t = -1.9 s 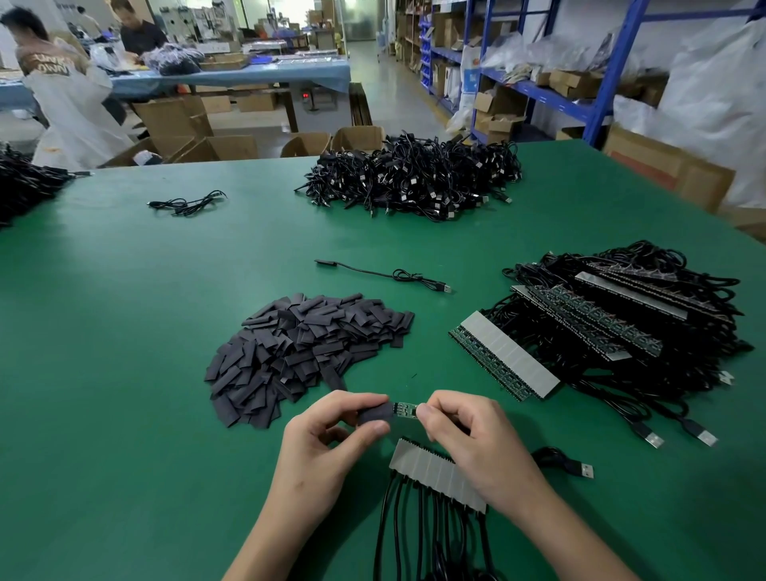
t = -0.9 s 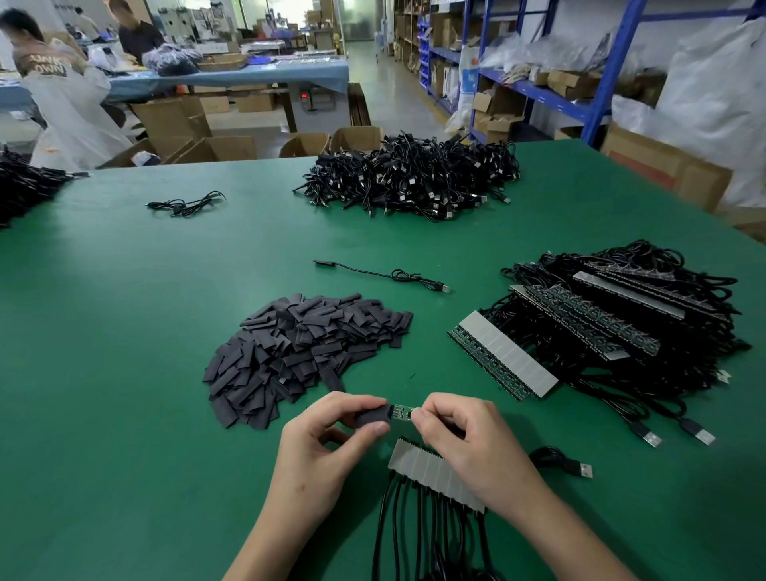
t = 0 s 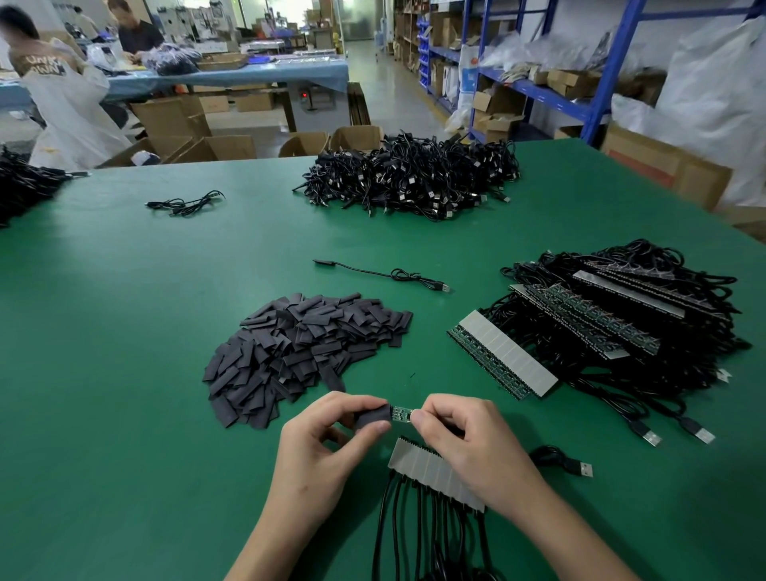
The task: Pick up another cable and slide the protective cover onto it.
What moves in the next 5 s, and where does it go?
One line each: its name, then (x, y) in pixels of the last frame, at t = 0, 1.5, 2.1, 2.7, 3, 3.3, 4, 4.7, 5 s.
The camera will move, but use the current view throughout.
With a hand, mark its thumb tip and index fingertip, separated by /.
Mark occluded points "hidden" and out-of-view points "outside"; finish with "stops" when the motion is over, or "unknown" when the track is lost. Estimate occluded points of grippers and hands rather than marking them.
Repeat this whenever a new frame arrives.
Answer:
black USB cable with circuit board: (541, 455) (539, 447) (535, 443) (535, 444) (533, 443) (535, 443) (530, 444) (442, 352) (370, 245)
dark protective sleeve: (373, 416) (381, 433) (380, 430) (382, 431) (386, 437) (389, 412) (391, 406) (393, 288) (323, 232)
left hand: (383, 423)/(384, 406) (399, 442)/(397, 422) (392, 439)/(394, 420) (396, 439)/(395, 421) (401, 440)/(401, 422) (383, 423)/(374, 394) (378, 415)/(381, 397) (367, 404)/(362, 391) (407, 441)/(394, 439)
right hand: (410, 413)/(435, 448) (409, 426)/(414, 441) (413, 426)/(414, 432) (412, 425)/(408, 433) (408, 428)/(408, 439) (415, 415)/(416, 430) (408, 413)/(411, 428) (435, 347)/(429, 357) (360, 226)/(365, 206)

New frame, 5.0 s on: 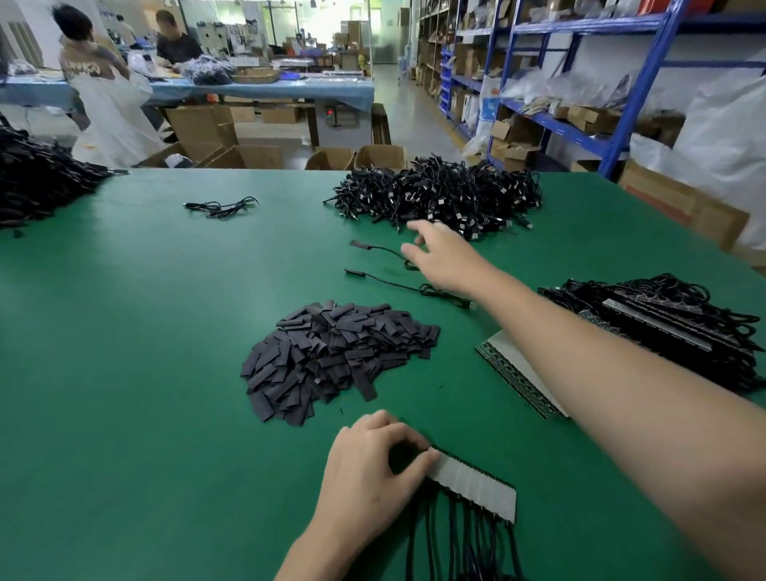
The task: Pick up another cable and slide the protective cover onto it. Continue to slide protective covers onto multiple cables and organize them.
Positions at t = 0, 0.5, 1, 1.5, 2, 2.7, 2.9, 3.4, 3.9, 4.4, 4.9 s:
black USB cable with circuit board: (407, 260) (397, 283) stops
dark protective sleeve: (360, 244) (358, 260) stops
circuit board strip with black cables: (468, 501) (455, 478) (445, 479) (444, 486) (447, 492) (451, 497) (460, 496) (444, 513) (452, 511) (461, 498) (461, 498)
black USB cable with circuit board: hidden hidden hidden hidden hidden hidden (402, 542) (398, 517) (395, 494) (499, 449) (459, 396)
left hand: (442, 447)/(426, 445) (427, 430)/(423, 432) (422, 412)/(425, 454) (429, 416)/(433, 463) (429, 418)/(418, 468) (429, 418)/(409, 468) (417, 405)/(396, 457) (407, 394)/(444, 399) (372, 389)/(375, 395) (362, 395)/(361, 365) (370, 396)/(374, 373)
right hand: (403, 241)/(407, 223) (425, 431)/(428, 444) (421, 446)/(424, 455) (417, 446)/(425, 463) (414, 449)/(425, 472) (419, 450)/(428, 466) (426, 453)/(441, 472) (402, 462)/(389, 460) (417, 450)/(397, 448) (548, 358)/(522, 371) (446, 407)/(473, 408)

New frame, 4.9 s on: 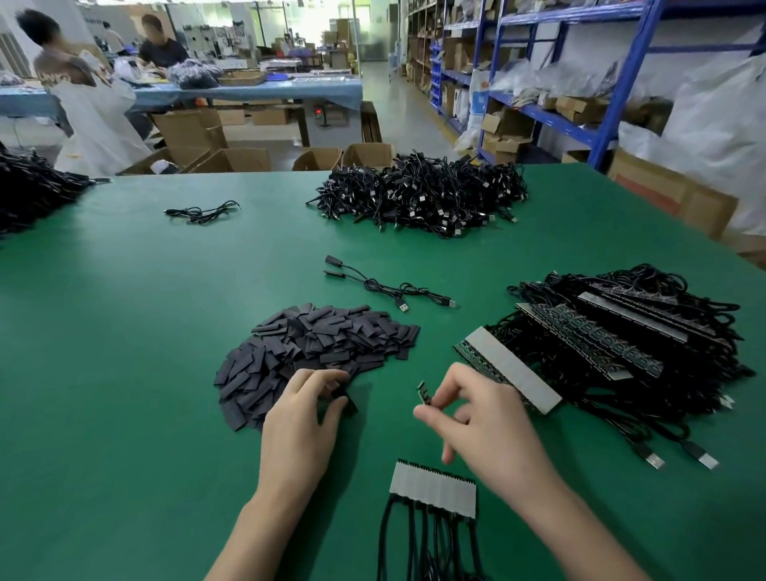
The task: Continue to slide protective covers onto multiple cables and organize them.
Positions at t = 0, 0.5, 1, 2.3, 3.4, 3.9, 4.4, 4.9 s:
black USB cable with circuit board: (429, 399) (447, 437) (450, 433) (457, 435) (454, 450) (455, 452) stops
dark protective sleeve: (345, 401) (393, 418) (397, 434) (389, 426) (391, 438) (395, 444) (397, 450) (400, 453)
left hand: (345, 401)/(347, 377) (388, 416)/(387, 403) (412, 443)/(411, 419) (400, 429)/(400, 414) (402, 449)/(404, 427) (408, 454)/(408, 433) (410, 458)/(410, 439) (413, 465)/(413, 440)
right hand: (416, 410)/(442, 411) (403, 428)/(407, 430) (412, 424)/(409, 440) (423, 426)/(431, 453) (418, 439)/(433, 460) (418, 444)/(430, 464) (422, 447)/(430, 468) (424, 450)/(432, 473)

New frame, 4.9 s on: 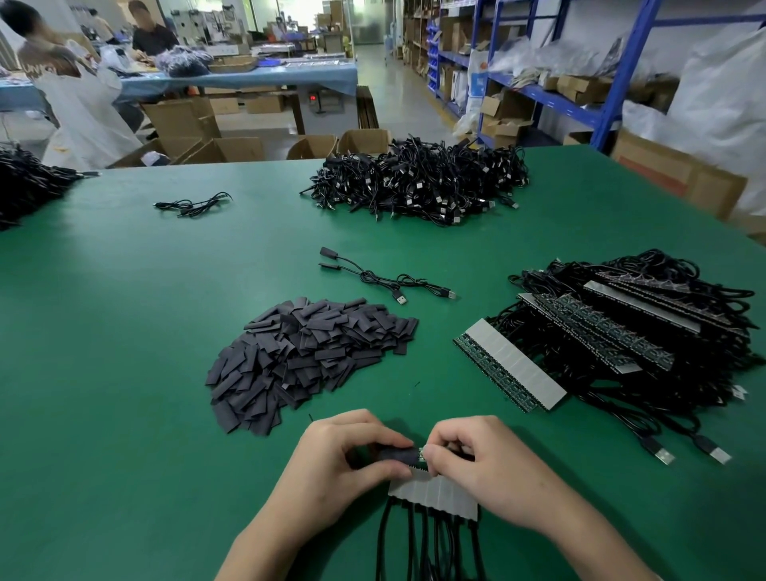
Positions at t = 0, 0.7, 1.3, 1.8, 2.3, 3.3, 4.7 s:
dark protective sleeve: (399, 455) (387, 437) (392, 436) (393, 438) (394, 439) (393, 441) (386, 427)
left hand: (412, 467)/(412, 441) (400, 445)/(399, 430) (408, 442)/(406, 427) (411, 443)/(407, 426) (414, 445)/(407, 429) (412, 444)/(411, 430) (403, 434)/(405, 420)
right hand: (423, 451)/(432, 475) (431, 438)/(437, 454) (424, 431)/(425, 454) (422, 431)/(425, 454) (420, 433)/(422, 454) (419, 435)/(421, 456) (413, 436)/(416, 434)

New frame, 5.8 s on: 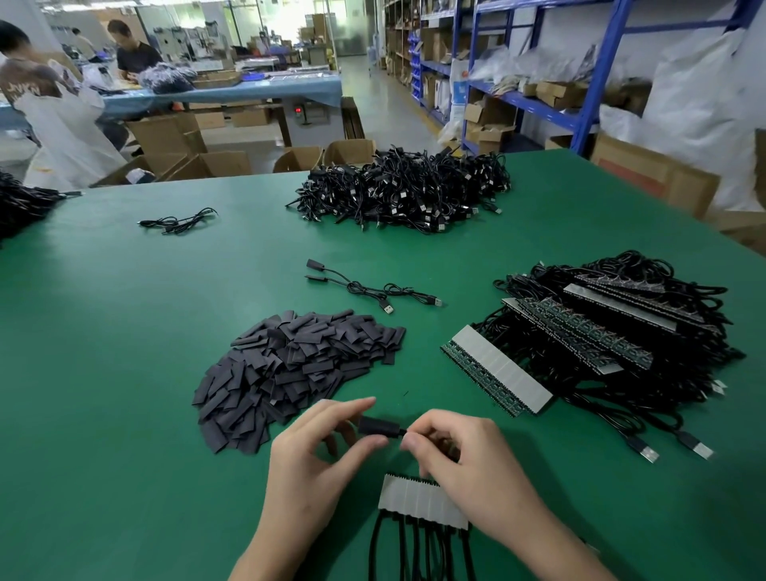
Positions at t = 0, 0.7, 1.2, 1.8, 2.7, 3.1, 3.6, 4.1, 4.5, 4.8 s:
circuit board strip with black cables: (423, 516) (423, 516) (423, 516) (423, 516) (430, 508) (425, 503) (408, 453) (407, 467) (407, 470) (408, 473)
black USB cable with circuit board: (450, 449) (454, 443) (452, 443) (441, 453) (394, 249) (363, 282) stops
dark protective sleeve: (379, 426) (395, 414) (394, 417) (359, 407) (326, 244) (304, 270) stops
black USB cable with circuit board: hidden hidden hidden hidden hidden hidden (353, 563) outside stops
left hand: (384, 436)/(374, 404) (375, 433)/(377, 397) (376, 425)/(377, 402) (336, 406)/(337, 399) (419, 521)/(410, 464) (407, 505)/(395, 451) (390, 455)/(377, 398) (377, 419)/(352, 461) (379, 428)/(364, 464) (381, 430)/(361, 469)
right hand: (405, 436)/(408, 451) (413, 425)/(417, 445) (411, 429)/(416, 452) (413, 461)/(424, 450) (361, 238)/(367, 246) (355, 291)/(351, 300) (380, 435)/(382, 421) (379, 440)/(379, 440) (377, 439)/(380, 449) (379, 440)/(381, 450)

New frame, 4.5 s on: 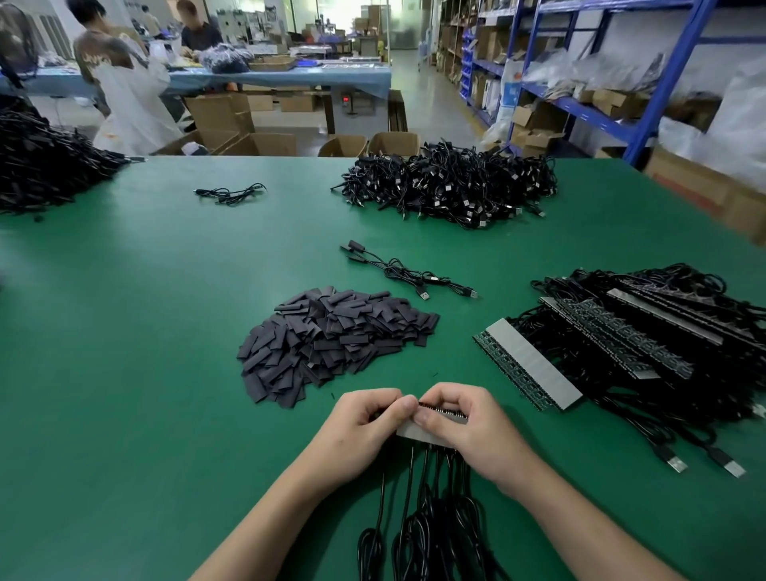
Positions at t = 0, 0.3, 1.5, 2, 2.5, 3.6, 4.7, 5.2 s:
black USB cable with circuit board: (376, 532) (377, 534) (498, 410) (567, 471) (565, 470) (562, 461) stops
dark protective sleeve: hidden hidden hidden (348, 337) (391, 377) (401, 403) (410, 417) (413, 417)
left hand: (415, 396)/(394, 429) (415, 398)/(392, 432) (343, 335)/(344, 341) (362, 338)/(355, 323) (397, 383)/(401, 368) (408, 406)/(414, 394) (414, 418)/(423, 410) (422, 419)/(423, 407)
right hand: (410, 407)/(410, 418) (411, 409)/(412, 419) (539, 297)/(510, 312) (435, 394)/(444, 424) (446, 399)/(432, 396) (436, 412)/(440, 411) (435, 423)/(440, 423) (436, 415)/(440, 424)

